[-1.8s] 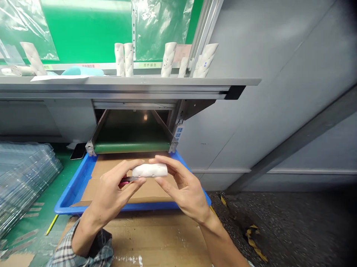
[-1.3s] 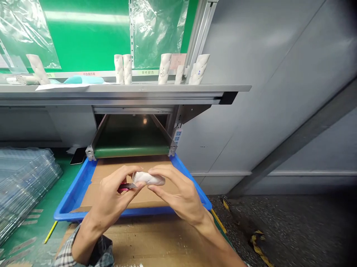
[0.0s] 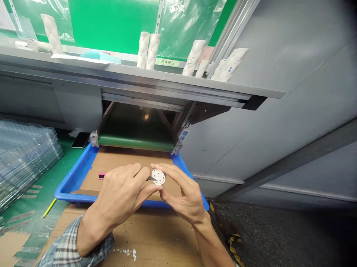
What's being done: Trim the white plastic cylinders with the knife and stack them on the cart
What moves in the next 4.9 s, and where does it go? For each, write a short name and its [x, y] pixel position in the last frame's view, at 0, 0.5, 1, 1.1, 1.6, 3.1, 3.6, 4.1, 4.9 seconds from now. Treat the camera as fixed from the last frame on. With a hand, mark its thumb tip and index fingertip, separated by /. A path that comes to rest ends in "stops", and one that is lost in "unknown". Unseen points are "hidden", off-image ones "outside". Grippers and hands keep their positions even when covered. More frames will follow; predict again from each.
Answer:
pink utility knife: [124, 177] [123, 178] [127, 180] [128, 181] [128, 185] [131, 181] [131, 181] [128, 187] [129, 188]
white plastic cylinder: [158, 177] [157, 178] [162, 179] [164, 179] [165, 180] [164, 175] [164, 174] [164, 174] [165, 177]
left hand: [158, 182]/[144, 184] [159, 184]/[143, 182] [161, 185]/[146, 186] [163, 186]/[147, 184] [163, 186]/[148, 190] [153, 180]/[163, 166] [152, 178]/[162, 164] [153, 181]/[158, 164] [153, 182]/[161, 170]
right hand: [159, 183]/[154, 167] [158, 185]/[155, 170] [161, 179]/[167, 172] [162, 180]/[169, 174] [165, 181]/[172, 178] [161, 174]/[167, 167] [161, 174]/[168, 168] [165, 173]/[168, 170] [165, 174]/[172, 172]

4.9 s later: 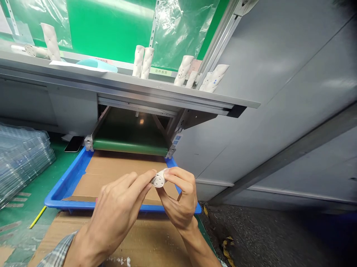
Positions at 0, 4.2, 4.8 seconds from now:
pink utility knife: [124, 191] [88, 180] [100, 161]
white plastic cylinder: [137, 114] [134, 113] [125, 154]
left hand: [148, 185]/[155, 173] [105, 170]/[106, 174] [121, 157]/[122, 145]
right hand: [159, 177]/[165, 174] [127, 116]/[127, 113] [130, 159]/[129, 150]

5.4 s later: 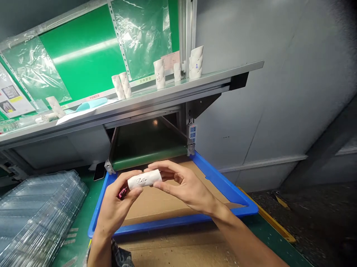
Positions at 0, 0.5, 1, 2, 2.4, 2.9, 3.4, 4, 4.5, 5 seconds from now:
pink utility knife: [123, 192] [121, 193] [120, 193] [121, 192] [128, 190] [122, 197] [122, 200] [122, 198] [122, 201] [128, 202]
white plastic cylinder: [144, 179] [143, 182] [142, 182] [146, 180] [148, 181] [148, 183] [147, 187] [146, 185] [147, 186] [151, 185]
left hand: [141, 184]/[140, 173] [140, 187]/[140, 176] [140, 186]/[141, 175] [138, 186]/[138, 176] [140, 187]/[136, 179] [150, 190]/[139, 196] [150, 189]/[138, 200] [147, 188]/[139, 200] [150, 190]/[140, 200] [153, 189]/[144, 201]
right hand: [152, 184]/[148, 169] [152, 187]/[147, 173] [153, 186]/[146, 173] [152, 190]/[148, 179] [148, 186]/[144, 176] [152, 189]/[139, 177] [152, 190]/[138, 179] [152, 189]/[138, 179] [152, 189]/[143, 178] [153, 185]/[150, 178]

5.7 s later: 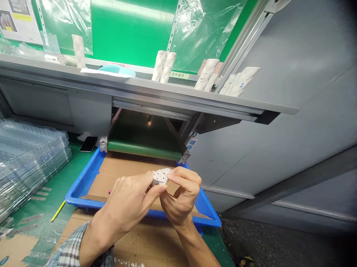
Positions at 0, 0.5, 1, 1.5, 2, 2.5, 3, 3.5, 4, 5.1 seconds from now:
pink utility knife: [132, 188] [128, 178] [127, 173] [125, 176] [123, 177] [126, 177] [122, 181] [139, 175] [144, 178] [124, 182]
white plastic cylinder: [161, 177] [153, 171] [161, 169] [160, 171] [158, 171] [160, 171] [156, 171] [154, 175] [167, 163] [156, 176]
left hand: [159, 184]/[152, 193] [152, 176]/[145, 180] [146, 172]/[157, 158] [148, 175]/[158, 165] [145, 175]/[158, 163] [148, 175]/[155, 164] [148, 177]/[153, 165] [155, 179]/[152, 157] [155, 175]/[154, 160] [158, 179]/[137, 186]
right hand: [161, 180]/[168, 176] [151, 177]/[154, 161] [156, 173]/[161, 161] [157, 173]/[159, 163] [156, 174]/[158, 164] [157, 174]/[161, 163] [158, 171]/[157, 165] [154, 177]/[159, 165] [175, 165]/[168, 149] [153, 180]/[152, 165]

